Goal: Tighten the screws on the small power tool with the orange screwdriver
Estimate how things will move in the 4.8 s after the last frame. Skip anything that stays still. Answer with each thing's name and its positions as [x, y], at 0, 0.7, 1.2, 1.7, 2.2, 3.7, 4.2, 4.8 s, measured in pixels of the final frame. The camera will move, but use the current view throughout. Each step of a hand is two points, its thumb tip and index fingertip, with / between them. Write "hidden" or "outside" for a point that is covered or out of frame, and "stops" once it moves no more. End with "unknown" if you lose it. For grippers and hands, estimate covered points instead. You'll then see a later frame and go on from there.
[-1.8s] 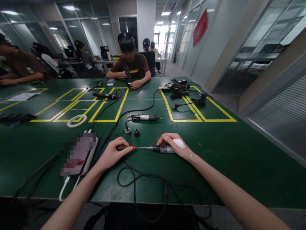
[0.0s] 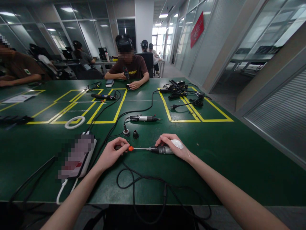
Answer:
left hand: [130, 145]/[128, 147] [128, 152]/[129, 145] [128, 144]/[129, 145] [128, 149]/[127, 143] [128, 146]/[128, 144] [128, 143]/[127, 147] [127, 149]/[126, 144] [130, 148]/[129, 146]

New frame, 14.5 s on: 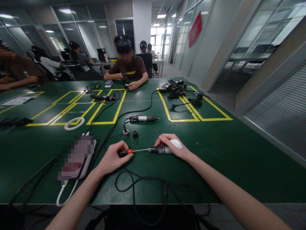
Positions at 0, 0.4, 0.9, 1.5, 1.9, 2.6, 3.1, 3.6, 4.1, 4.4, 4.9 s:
left hand: [132, 153]/[127, 154] [131, 149]/[130, 155] [133, 152]/[127, 154] [132, 148]/[129, 156] [132, 148]/[129, 155] [133, 155]/[130, 156] [134, 154]/[132, 157] [135, 156]/[133, 159] [135, 159]/[130, 160] [134, 156]/[133, 159] [134, 156]/[129, 161]
right hand: [157, 136]/[157, 147] [157, 136]/[157, 147] [157, 136]/[156, 147] [157, 139]/[156, 150] [156, 142]/[156, 152] [156, 142]/[158, 152] [155, 139]/[158, 151] [154, 141]/[158, 152] stops

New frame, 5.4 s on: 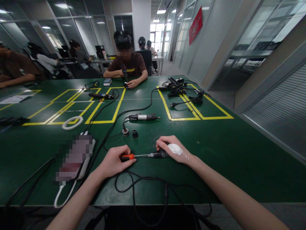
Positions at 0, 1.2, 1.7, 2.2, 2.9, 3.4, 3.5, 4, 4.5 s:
left hand: [134, 159]/[126, 160] [134, 156]/[132, 158] [134, 154]/[131, 156] stops

